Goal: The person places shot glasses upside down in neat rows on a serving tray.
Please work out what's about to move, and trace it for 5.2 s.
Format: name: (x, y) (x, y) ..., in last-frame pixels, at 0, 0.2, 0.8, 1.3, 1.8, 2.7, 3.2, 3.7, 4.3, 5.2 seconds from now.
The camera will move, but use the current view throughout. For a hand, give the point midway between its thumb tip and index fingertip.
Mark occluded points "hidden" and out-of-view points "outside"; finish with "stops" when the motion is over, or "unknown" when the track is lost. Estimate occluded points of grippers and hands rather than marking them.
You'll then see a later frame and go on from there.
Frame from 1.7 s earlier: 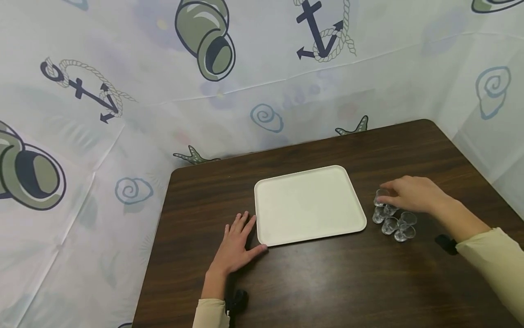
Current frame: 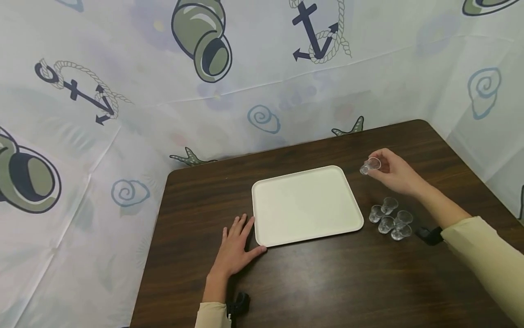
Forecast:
clear shot glass: (370, 166) (363, 167) (345, 173) (334, 180) (329, 180) stops
right hand: (361, 166) (351, 165) (334, 174) (326, 179) (323, 179) (320, 180) (321, 171) (368, 176) (384, 203) (379, 206)

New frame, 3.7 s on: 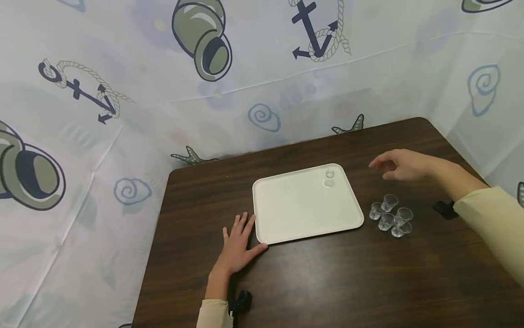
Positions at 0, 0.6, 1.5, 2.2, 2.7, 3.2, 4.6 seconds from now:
clear shot glass: (389, 203) (389, 203) (390, 201) (394, 171) (376, 158) (355, 169) (340, 186)
right hand: (368, 173) (384, 200) (378, 203) (381, 172) (365, 162) (345, 171) (332, 188)

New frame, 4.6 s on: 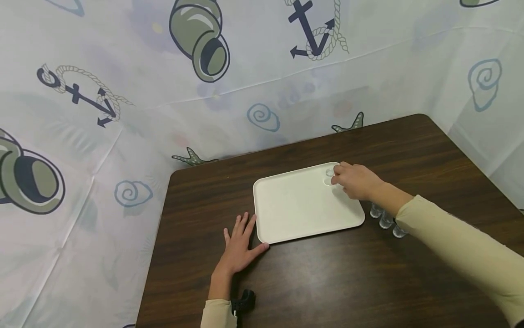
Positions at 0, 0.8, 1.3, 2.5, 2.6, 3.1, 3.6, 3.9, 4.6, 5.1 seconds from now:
clear shot glass: (404, 215) (404, 215) (404, 215) (404, 215) (404, 215) (404, 215) (403, 213) (403, 209) (389, 181) (372, 186)
right hand: (332, 187) (331, 188) (331, 187) (392, 198) (396, 206) (394, 218) (393, 217) (391, 212) (378, 185) (363, 190)

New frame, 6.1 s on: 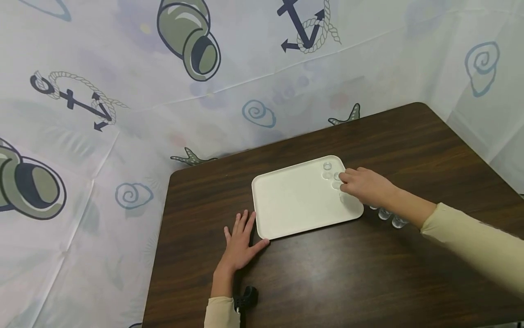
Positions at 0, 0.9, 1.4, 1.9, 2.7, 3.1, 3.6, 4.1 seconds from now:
clear shot glass: (374, 206) (374, 206) (374, 206) (374, 206) (374, 206) (373, 200) (372, 194) (371, 180)
right hand: (345, 191) (340, 193) (336, 190) (350, 175) (368, 197) (365, 200) (364, 196) (363, 183)

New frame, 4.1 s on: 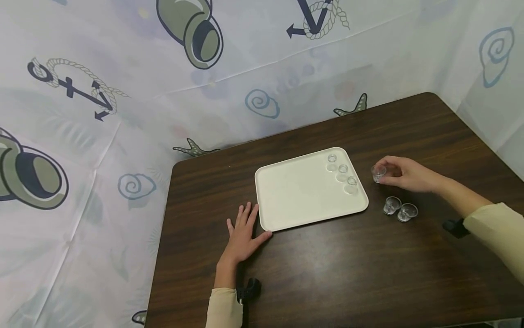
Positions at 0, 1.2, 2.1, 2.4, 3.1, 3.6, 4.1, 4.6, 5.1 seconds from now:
clear shot glass: (379, 173) (336, 156) (318, 168) (316, 170) stops
right hand: (369, 176) (329, 157) (313, 169) (311, 171) (310, 173) (308, 175) (312, 160) (350, 153) (377, 180)

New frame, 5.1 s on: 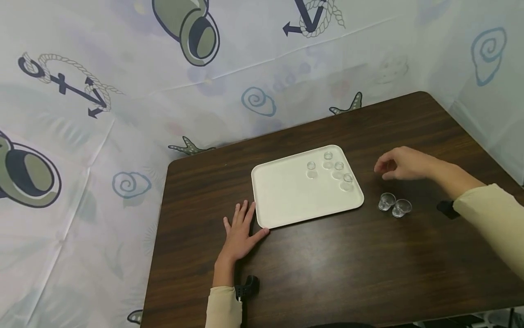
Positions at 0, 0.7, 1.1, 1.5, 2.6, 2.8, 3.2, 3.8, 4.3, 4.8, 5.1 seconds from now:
clear shot glass: (386, 201) (385, 201) (383, 201) (379, 201) (367, 161) (362, 155) (350, 153) (325, 167) (324, 173) (322, 177) (322, 177)
right hand: (372, 176) (377, 198) (376, 203) (372, 203) (362, 165) (356, 158) (342, 156) (323, 166) (323, 171) (322, 177) (321, 177)

